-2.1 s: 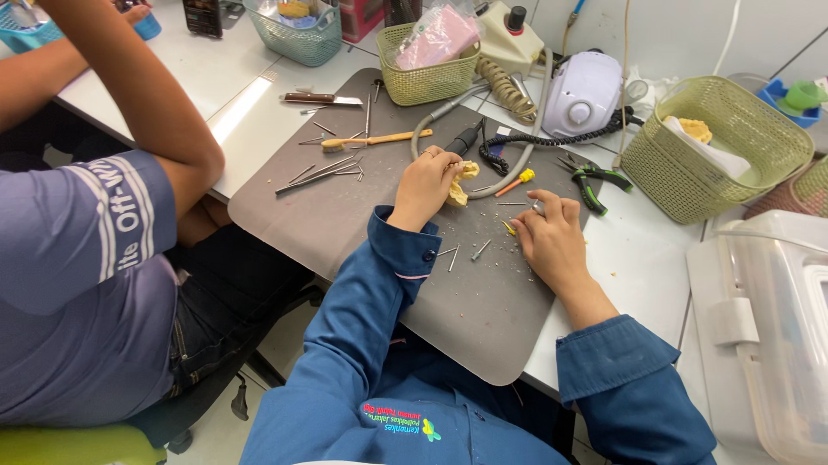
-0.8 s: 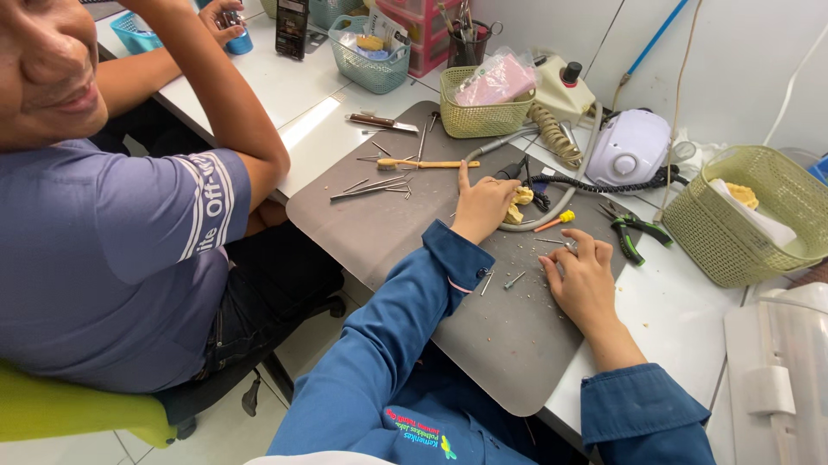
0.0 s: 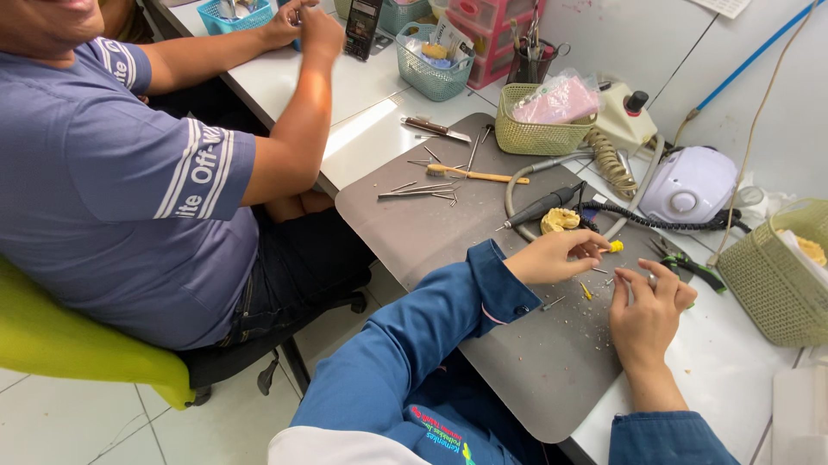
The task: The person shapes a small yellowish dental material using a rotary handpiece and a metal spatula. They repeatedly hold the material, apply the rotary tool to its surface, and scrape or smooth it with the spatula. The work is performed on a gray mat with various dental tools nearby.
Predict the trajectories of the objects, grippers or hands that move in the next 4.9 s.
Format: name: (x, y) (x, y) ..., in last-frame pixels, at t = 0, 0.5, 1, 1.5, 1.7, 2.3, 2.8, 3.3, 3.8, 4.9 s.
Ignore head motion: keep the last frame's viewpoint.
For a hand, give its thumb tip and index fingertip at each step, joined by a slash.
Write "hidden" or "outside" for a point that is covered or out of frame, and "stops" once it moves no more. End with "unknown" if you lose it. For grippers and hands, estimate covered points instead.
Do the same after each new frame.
left hand: (602, 261)/(614, 243) (613, 274)/(630, 252) (613, 272)/(627, 254) (610, 273)/(622, 253) (611, 280)/(623, 258) (619, 302)/(634, 268) (626, 305)/(641, 275) (621, 296)/(635, 261) (608, 288)/(620, 251) (601, 267)/(612, 239)
right hand: (618, 279)/(618, 277) (613, 280)/(615, 272) (615, 280)/(615, 270) (612, 284)/(613, 271) (613, 293)/(615, 279) (627, 310)/(635, 305) (629, 314)/(636, 312) (636, 314)/(640, 310) (618, 314)/(624, 311) (591, 304)/(594, 300)

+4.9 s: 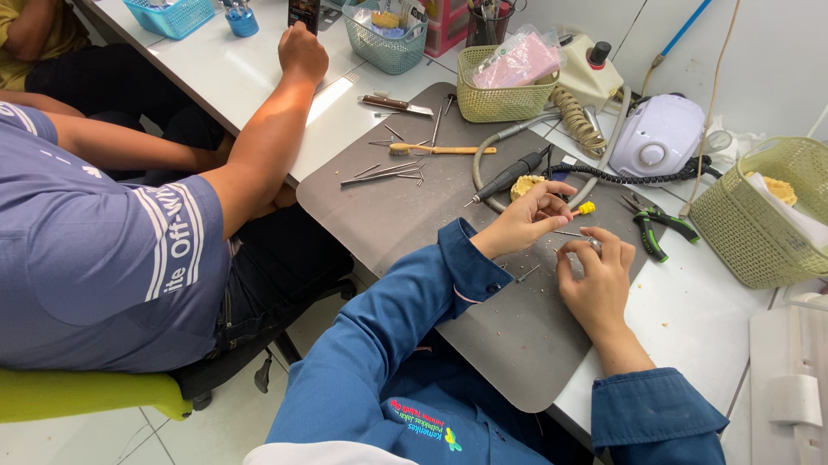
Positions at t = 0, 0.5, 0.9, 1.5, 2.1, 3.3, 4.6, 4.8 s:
metal spatula: hidden hidden hidden hidden hidden (598, 240) (595, 255) (592, 261)
left hand: (568, 220)/(577, 190) (571, 239)/(581, 211) (576, 252)/(587, 224) (570, 239)/(583, 206) (569, 249)/(581, 225) (567, 221)/(578, 201) (579, 238)/(586, 217) (585, 249)/(595, 227)
right hand: (562, 257)/(564, 253) (584, 260)/(591, 257) (584, 260)/(592, 255) (570, 245)/(576, 238) (570, 254)/(578, 246) (595, 255)/(611, 232) (588, 264)/(604, 247) (589, 271)/(606, 253)

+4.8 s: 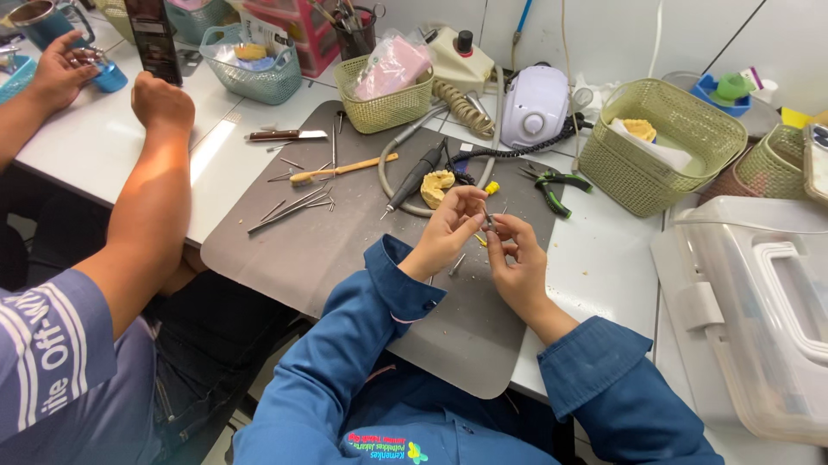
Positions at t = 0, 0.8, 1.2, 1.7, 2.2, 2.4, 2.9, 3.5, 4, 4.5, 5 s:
metal spatula: (490, 227) (500, 239) (501, 237) (498, 231) (490, 218) (491, 216) (506, 235) (523, 258) (504, 235) stops
right hand: (491, 238)/(499, 218) (502, 242)/(505, 221) (501, 242)/(504, 220) (499, 239)/(500, 217) (491, 226)/(491, 203) (493, 224)/(490, 202) (497, 225)/(491, 204) (521, 229)/(518, 208) (508, 239)/(507, 217) stops

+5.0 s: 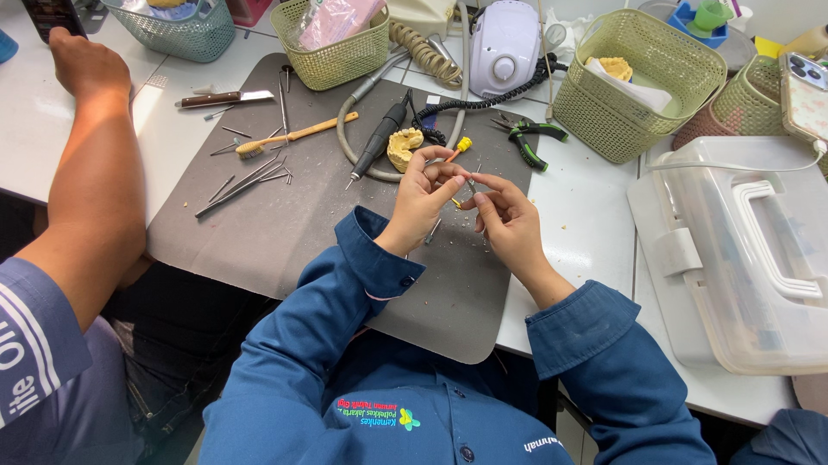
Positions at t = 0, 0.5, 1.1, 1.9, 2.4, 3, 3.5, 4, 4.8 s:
yellow dental cast: (402, 149) (402, 149) (402, 149) (402, 149) (402, 149) (402, 149) (402, 149) (402, 149) (393, 134)
black rotary handpiece: (380, 137) (380, 137) (380, 137) (380, 137) (380, 137) (380, 137) (380, 137) (373, 116) (539, 168)
metal spatula: (474, 191) (474, 191) (469, 170) (462, 158) (471, 166) (481, 177) (503, 163) (543, 167) (543, 167)
left hand: (460, 179)/(450, 154) (461, 180)/(452, 155) (454, 163)/(443, 142) (450, 143)/(431, 137) (460, 160)/(445, 144) (463, 162)/(451, 147) (348, 104)/(343, 103) (359, 143)/(339, 149) (400, 116)/(390, 85)
right hand: (477, 198)/(472, 176) (478, 198)/(473, 177) (469, 178)/(464, 158) (461, 167)/(456, 147) (479, 176)/(471, 158) (485, 182)/(483, 158) (508, 175)/(507, 155) (444, 199)/(442, 189) (485, 143)/(488, 134)

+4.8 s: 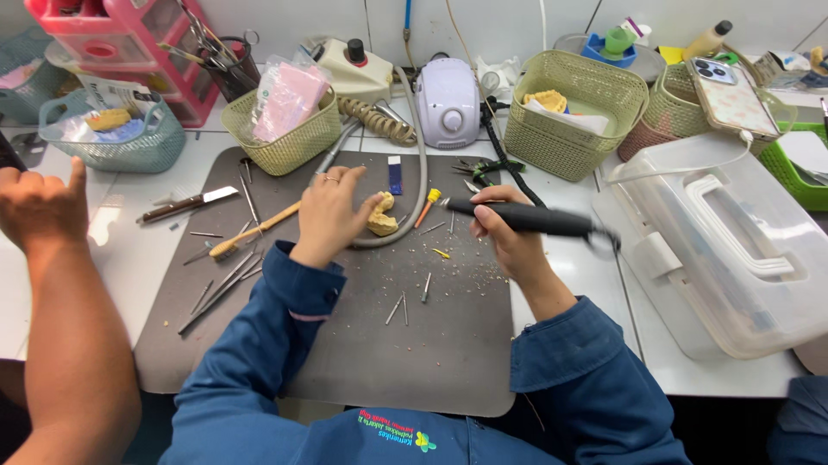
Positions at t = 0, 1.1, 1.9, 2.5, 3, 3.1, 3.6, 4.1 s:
yellow dental cast: (380, 214) (479, 276) (559, 342) (587, 352) (591, 342) (584, 335) (543, 315) (540, 319)
black rotary handpiece: (530, 220) (539, 283) (631, 345) (657, 361) (659, 351) (652, 349) (612, 306) (608, 309)
left hand: (384, 197)/(367, 170) (478, 282)/(479, 261) (566, 354)/(569, 331) (611, 368)/(607, 350) (597, 355)/(616, 322) (587, 350)/(603, 318) (553, 295)/(543, 280) (542, 281)/(528, 276)
right hand: (476, 211)/(476, 201) (501, 266)/(509, 233) (587, 335)/(598, 301) (620, 351)/(636, 315) (627, 342)/(634, 305) (619, 333)/(626, 299) (577, 288)/(572, 266) (580, 290)/(568, 271)

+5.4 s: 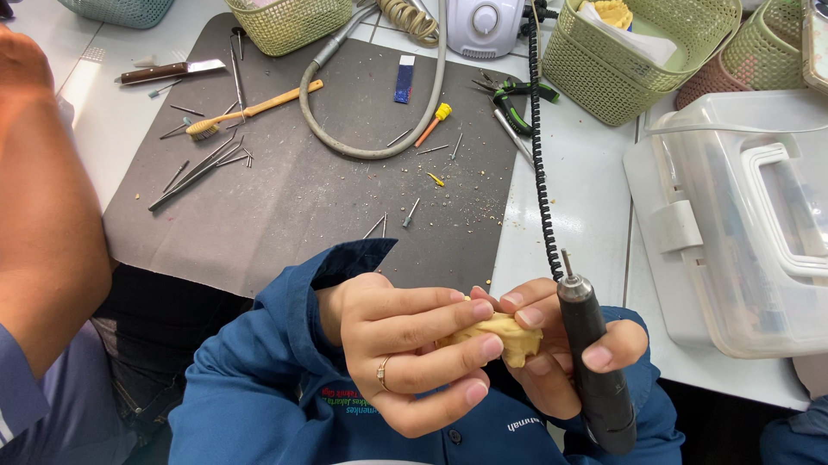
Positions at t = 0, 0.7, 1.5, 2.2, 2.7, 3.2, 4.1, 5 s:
yellow dental cast: (498, 336) (503, 333) (504, 290) (490, 288) (508, 324) (503, 319) (501, 329) (499, 337)
black rotary handpiece: (595, 362) (592, 361) (587, 317) (584, 330) (589, 375) (579, 378) (578, 409) (584, 393)
tiny dental crown piece: hidden (498, 346) (495, 314) (493, 292) (497, 337) hidden hidden hidden
left hand: (468, 341)/(467, 375) (481, 349)/(470, 364) (501, 295)/(501, 268) (492, 303)/(493, 276) (499, 345)/(501, 299) (493, 341)/(495, 316) (499, 360)/(507, 331) (489, 347)/(487, 358)
right hand: (522, 352)/(590, 350) (538, 352)/(588, 335) (539, 295)/(571, 268) (532, 305)/(579, 283) (524, 336)/(588, 360) (511, 341)/(571, 370) (526, 393)/(571, 394) (587, 399)/(554, 341)

